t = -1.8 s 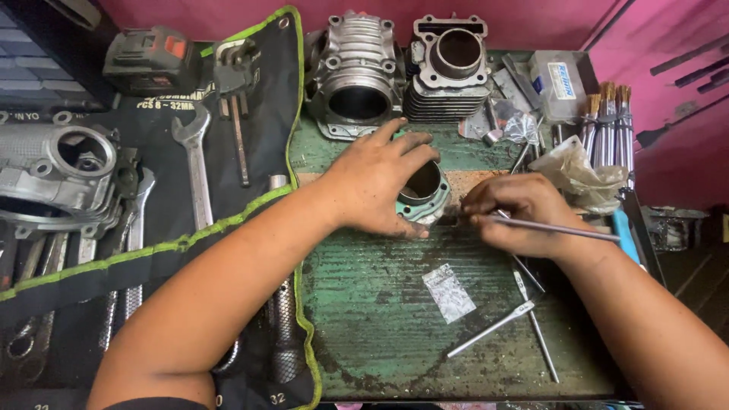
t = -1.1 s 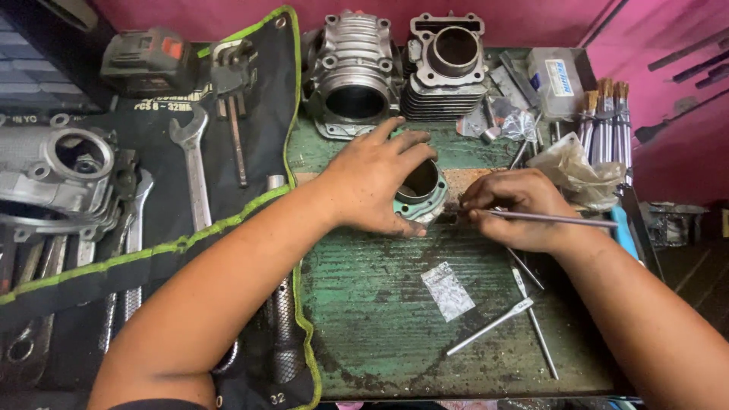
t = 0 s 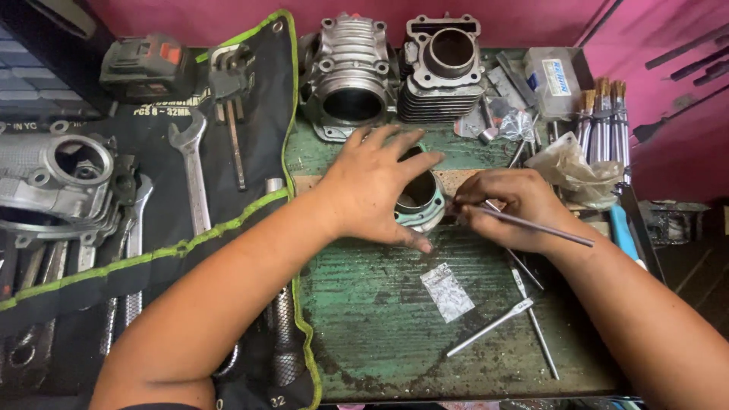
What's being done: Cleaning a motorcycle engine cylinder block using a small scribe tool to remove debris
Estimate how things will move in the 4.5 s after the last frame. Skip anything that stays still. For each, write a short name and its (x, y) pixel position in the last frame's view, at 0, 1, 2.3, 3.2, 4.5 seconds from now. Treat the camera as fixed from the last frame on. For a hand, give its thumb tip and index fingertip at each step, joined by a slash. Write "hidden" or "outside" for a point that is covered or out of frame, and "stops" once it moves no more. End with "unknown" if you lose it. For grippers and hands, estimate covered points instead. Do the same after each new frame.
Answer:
thin metal scribe tool: (519, 221) (512, 235) (503, 227) (504, 237) (504, 228)
left hand: (425, 254)/(438, 157) (435, 246)/(411, 153) (411, 236)/(431, 164) stops
right hand: (453, 214)/(463, 212) (459, 224)/(460, 215) (462, 211)/(453, 202) (460, 227)/(448, 225) (453, 214)/(445, 212)

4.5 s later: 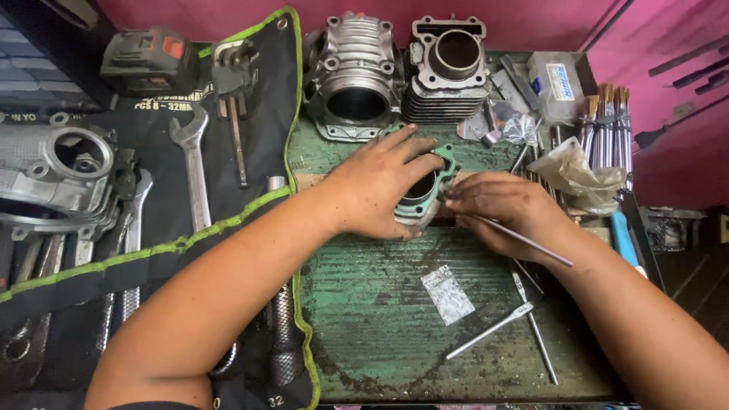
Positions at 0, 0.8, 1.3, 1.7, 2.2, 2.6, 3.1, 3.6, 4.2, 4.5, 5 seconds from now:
thin metal scribe tool: (507, 231) (508, 229) (510, 216) (501, 223) (500, 236) (523, 191) (516, 200) (519, 211) (505, 245) (502, 253) (506, 246)
left hand: (411, 237)/(434, 166) (413, 235)/(435, 165) (410, 236)/(436, 167) (413, 235)/(435, 165) (412, 236)/(434, 165) (412, 238)/(436, 165) (412, 237)/(436, 165) (412, 238)/(436, 165) (421, 247)/(438, 165) (426, 198)/(439, 162) (427, 194)/(438, 163)
right hand: (456, 216)/(448, 214) (460, 217)/(449, 216) (460, 199)/(453, 194) (462, 205)/(453, 199) (459, 220)/(443, 217) (463, 196)/(463, 184) (456, 199)/(461, 197) (455, 210)/(459, 211) (448, 231)/(452, 232) (446, 233)/(451, 237) (448, 235)/(443, 236)

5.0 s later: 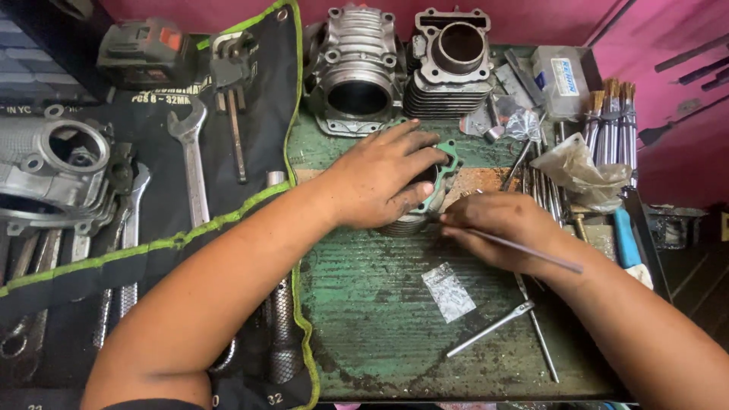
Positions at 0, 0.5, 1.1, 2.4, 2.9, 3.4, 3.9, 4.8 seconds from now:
thin metal scribe tool: (509, 244) (531, 219) (507, 246) (525, 234) (535, 203) (515, 217) (510, 232) (519, 204)
right hand: (451, 232)/(446, 233) (456, 208)/(460, 208) (450, 226)/(449, 224) (456, 221)/(449, 214) (463, 206)/(466, 200) (461, 215)/(462, 212) (455, 227)/(460, 231) (473, 194)/(472, 194)

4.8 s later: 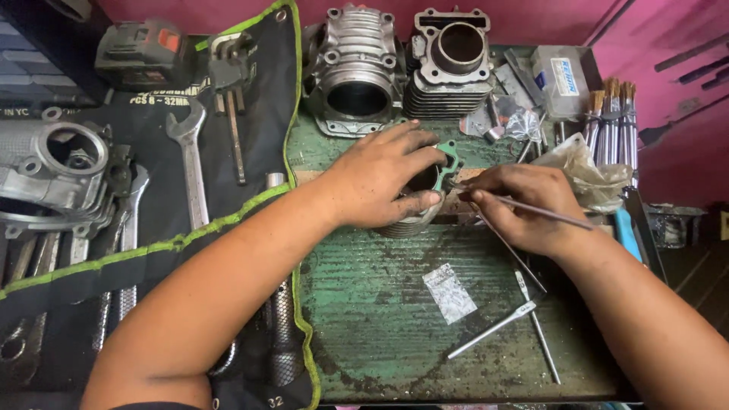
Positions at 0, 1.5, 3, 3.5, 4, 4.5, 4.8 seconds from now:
thin metal scribe tool: (519, 205) (522, 207) (510, 223) (515, 221) (524, 214) (535, 211) (524, 214)
left hand: (437, 201)/(439, 160) (425, 231)/(437, 159) (423, 231)/(436, 159) (423, 229)/(436, 159) (418, 212)/(428, 150) (408, 182)/(418, 142) (400, 187)/(422, 139)
right hand: (473, 195)/(473, 195) (481, 188)/(479, 193) (468, 196)/(464, 195) (476, 195)/(474, 191) (488, 188)/(483, 181) (502, 186)/(497, 177) (491, 198)/(488, 177)

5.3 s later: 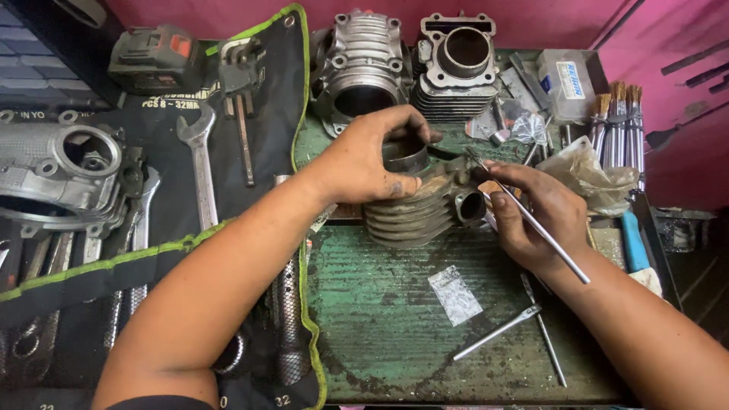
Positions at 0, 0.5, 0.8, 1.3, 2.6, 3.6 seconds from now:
finned cylinder block with green gasket: (415, 196) (411, 194) (410, 183) (439, 212) (443, 175) (440, 161)
thin metal scribe tool: (529, 218) (513, 222) (509, 212) (508, 208) (518, 199) (512, 202)
left hand: (420, 184)/(432, 140) (422, 117)/(429, 129) (384, 88)/(389, 125) (451, 188)/(438, 166) (435, 208)/(455, 137) (430, 199)/(444, 120)
right hand: (493, 193)/(492, 170) (486, 201)/(484, 177) (484, 190)/(482, 165) (485, 186)/(487, 168) (498, 174)/(504, 156) (493, 187)/(502, 153)

